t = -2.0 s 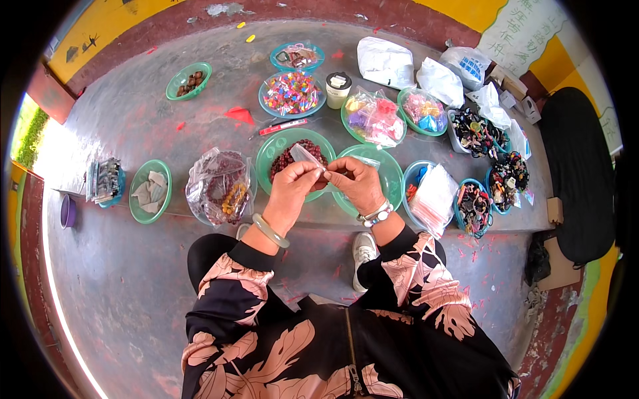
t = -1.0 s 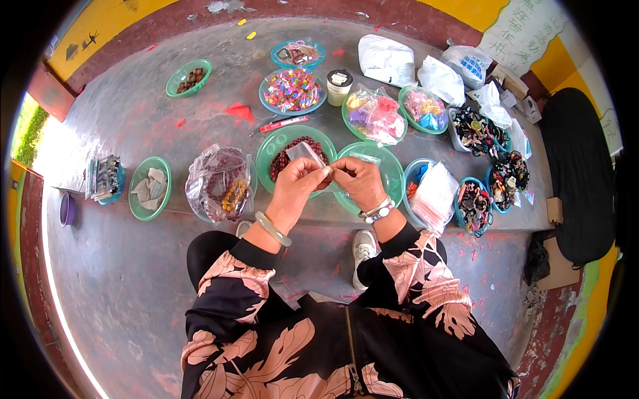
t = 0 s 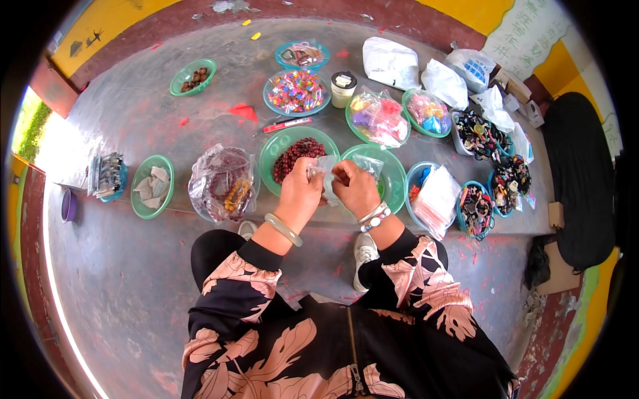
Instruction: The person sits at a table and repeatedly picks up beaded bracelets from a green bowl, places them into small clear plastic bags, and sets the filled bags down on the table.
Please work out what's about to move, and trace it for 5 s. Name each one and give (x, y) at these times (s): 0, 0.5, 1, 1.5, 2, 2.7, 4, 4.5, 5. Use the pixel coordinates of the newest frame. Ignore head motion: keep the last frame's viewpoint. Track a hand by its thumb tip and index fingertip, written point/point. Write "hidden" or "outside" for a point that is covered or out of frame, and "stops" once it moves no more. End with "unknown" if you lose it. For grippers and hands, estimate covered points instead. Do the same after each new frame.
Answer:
small clear zip bag: (323, 176) (321, 163) (319, 193) (266, 188) (253, 175) (272, 184) (293, 186) (293, 181) (298, 176)
dark red bead bracelet: hidden hidden hidden hidden hidden (315, 138) (296, 184) stops
left hand: (324, 175)/(317, 167) (314, 184)/(317, 179) (305, 206)/(304, 203) (245, 190)/(245, 191) (236, 178)/(232, 181) (258, 181)/(252, 184) (286, 181)/(285, 182) (282, 173)/(281, 173) (281, 169)/(284, 174)
right hand: (337, 181)/(337, 172) (338, 180)/(332, 173) (340, 195)/(334, 192) (324, 154)/(324, 157) (322, 159)/(317, 150) (329, 137)/(328, 127) (302, 189)/(302, 179) (308, 174)/(299, 165) (310, 186)/(297, 159)

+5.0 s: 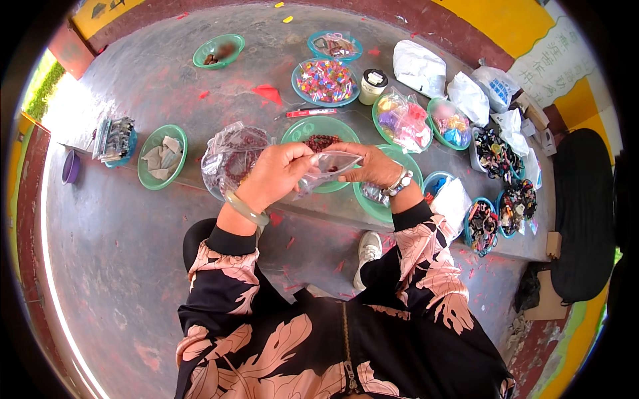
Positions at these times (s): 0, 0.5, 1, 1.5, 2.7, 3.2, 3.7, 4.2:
small clear zip bag: (327, 168) (339, 146) (339, 141) (326, 167) (279, 151) (309, 170) (321, 188) (324, 179)
dark red bead bracelet: (324, 174) (339, 169) (340, 158) (325, 176) hidden (300, 184) hidden hidden
tan bead bracelet: hidden hidden hidden hidden (333, 165) (358, 141) (336, 165) (325, 175)
left hand: (313, 158)/(314, 163) (318, 157)/(319, 148) (302, 133)/(299, 117) (314, 174)/(315, 173) (271, 144)/(262, 151) (303, 158)/(293, 161) (317, 170)/(313, 170) (318, 169)/(318, 169)
right hand: (338, 180)/(327, 150) (362, 136)/(346, 141) (365, 134)/(345, 137) (338, 161)/(325, 161) (336, 160)/(343, 157) (367, 136)/(365, 131) (348, 162)/(343, 154) (332, 175)/(326, 165)

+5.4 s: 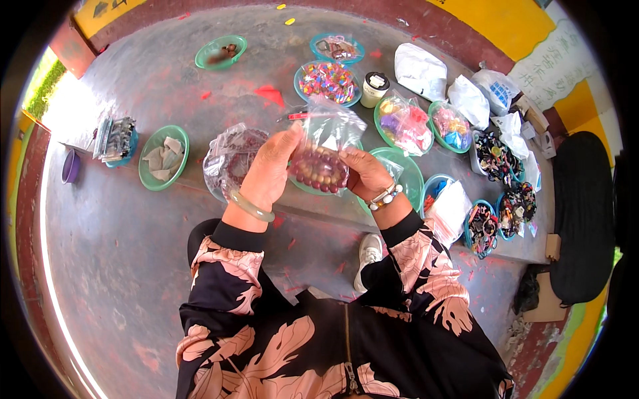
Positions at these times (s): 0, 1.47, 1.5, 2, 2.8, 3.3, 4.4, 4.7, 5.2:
small clear zip bag: (324, 147) (322, 159) (322, 156) (348, 143) (320, 140) (319, 142) (327, 145) (333, 153) (340, 144)
dark red bead bracelet: (319, 174) (315, 164) (313, 160) (338, 167) (327, 166) (323, 175) (330, 169) (331, 172) (333, 167)
tan bead bracelet: (321, 168) (327, 157) (329, 154) (350, 144) (324, 142) (325, 142) (334, 145) (339, 150) (342, 140)
left hand: (294, 128)/(307, 135) (303, 154)/(297, 149) (303, 154)/(296, 150) (327, 176)/(330, 166) (319, 157)/(321, 148) (321, 155)/(325, 152) (323, 164)/(323, 152) (324, 170)/(325, 152) (323, 155)/(326, 155)
right hand: (341, 151)/(327, 148) (347, 149)/(328, 144) (348, 147)/(331, 143) (369, 134)/(361, 133) (341, 151)/(333, 153) (341, 149)/(334, 150) (346, 148)/(341, 143) (341, 157)/(337, 152) (352, 147)/(348, 141)

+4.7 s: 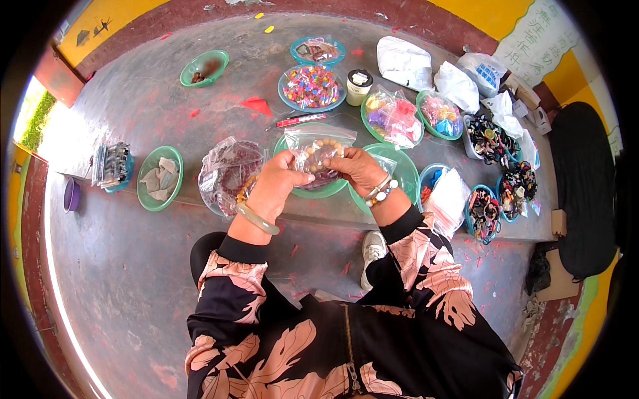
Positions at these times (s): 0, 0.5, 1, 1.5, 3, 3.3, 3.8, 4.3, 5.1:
small clear zip bag: (318, 157) (324, 146) (325, 148) (326, 151) (330, 161) (316, 150) (376, 155) (384, 179) (380, 181)
dark red bead bracelet: (318, 176) (320, 170) (318, 170) (318, 176) (331, 190) (323, 174) (384, 180) (382, 189) (380, 189)
tan bead bracelet: (323, 153) (327, 142) (326, 143) (331, 147) (338, 164) (324, 144) (379, 151) (394, 173) hidden
left hand: (311, 175)/(311, 156) (308, 160)/(312, 159) (309, 162)/(310, 153) (310, 159)/(313, 154) (314, 154)/(327, 156) (293, 141)/(310, 142) (318, 146)/(334, 154) (323, 143)/(336, 156) (317, 147)/(331, 159)
right hand: (326, 159)/(323, 155) (336, 148)/(332, 142) (342, 139)/(331, 133) (336, 144)/(328, 139) (365, 125)/(348, 130) (346, 136)/(326, 139) (395, 138)/(382, 136) (401, 171)/(396, 168) (381, 174)/(379, 174)

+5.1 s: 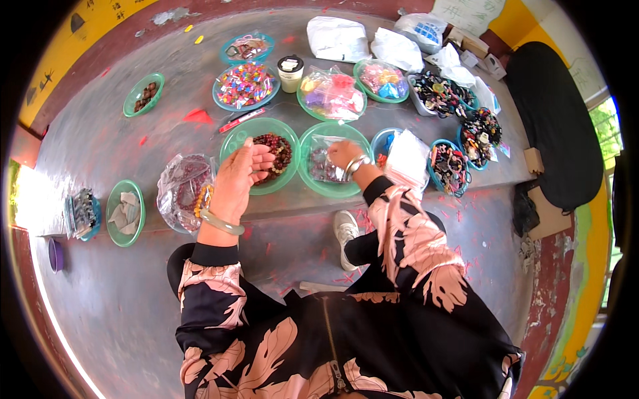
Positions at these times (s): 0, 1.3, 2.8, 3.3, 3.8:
small clear zip bag: hidden hidden (253, 144) (251, 161) (251, 166)
left hand: (247, 142)/(267, 150) (259, 142)/(273, 151) (255, 161)/(258, 167) (256, 182)/(257, 181) (243, 190)/(248, 185)
right hand: (331, 152)/(331, 153) (403, 162)/(405, 162) (266, 159)/(267, 162) (269, 158)/(269, 154) (276, 183)/(270, 178)

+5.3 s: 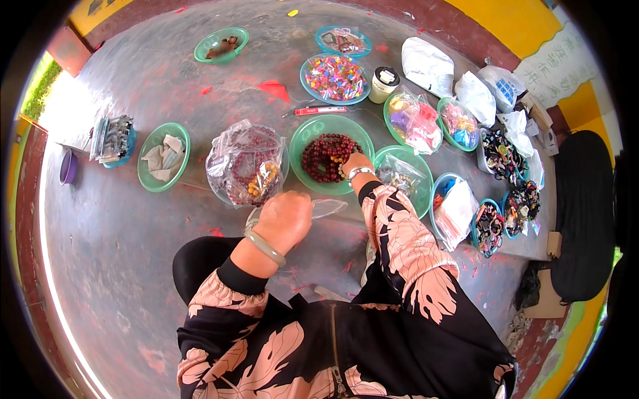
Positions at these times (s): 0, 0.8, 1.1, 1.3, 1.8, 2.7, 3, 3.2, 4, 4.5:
small clear zip bag: (318, 208) (330, 203) (330, 200) (333, 195) (336, 189) (341, 188) (336, 195) (341, 179) (347, 146) (299, 118)
dark red bead bracelet: hidden (343, 150) (358, 148) (356, 158) (361, 180) (350, 186) (337, 193) (333, 185) (343, 186) (317, 143)
left hand: (311, 205)/(301, 210) (318, 201)/(311, 205) (321, 196)/(312, 200) (324, 192)/(315, 196) (332, 186)/(322, 190) (332, 181)/(326, 186) (329, 180)/(326, 184) (326, 176)/(322, 179) (333, 162)/(336, 163) (292, 142)/(300, 135)
right hand: (342, 164)/(351, 166) (352, 156)/(359, 152) (373, 148)/(374, 142) (381, 160)/(377, 151) (382, 179)/(376, 168) (360, 187)/(356, 178) (344, 193)/(341, 190) (367, 173)/(356, 149) (351, 166)/(345, 161) (376, 126)/(364, 134)

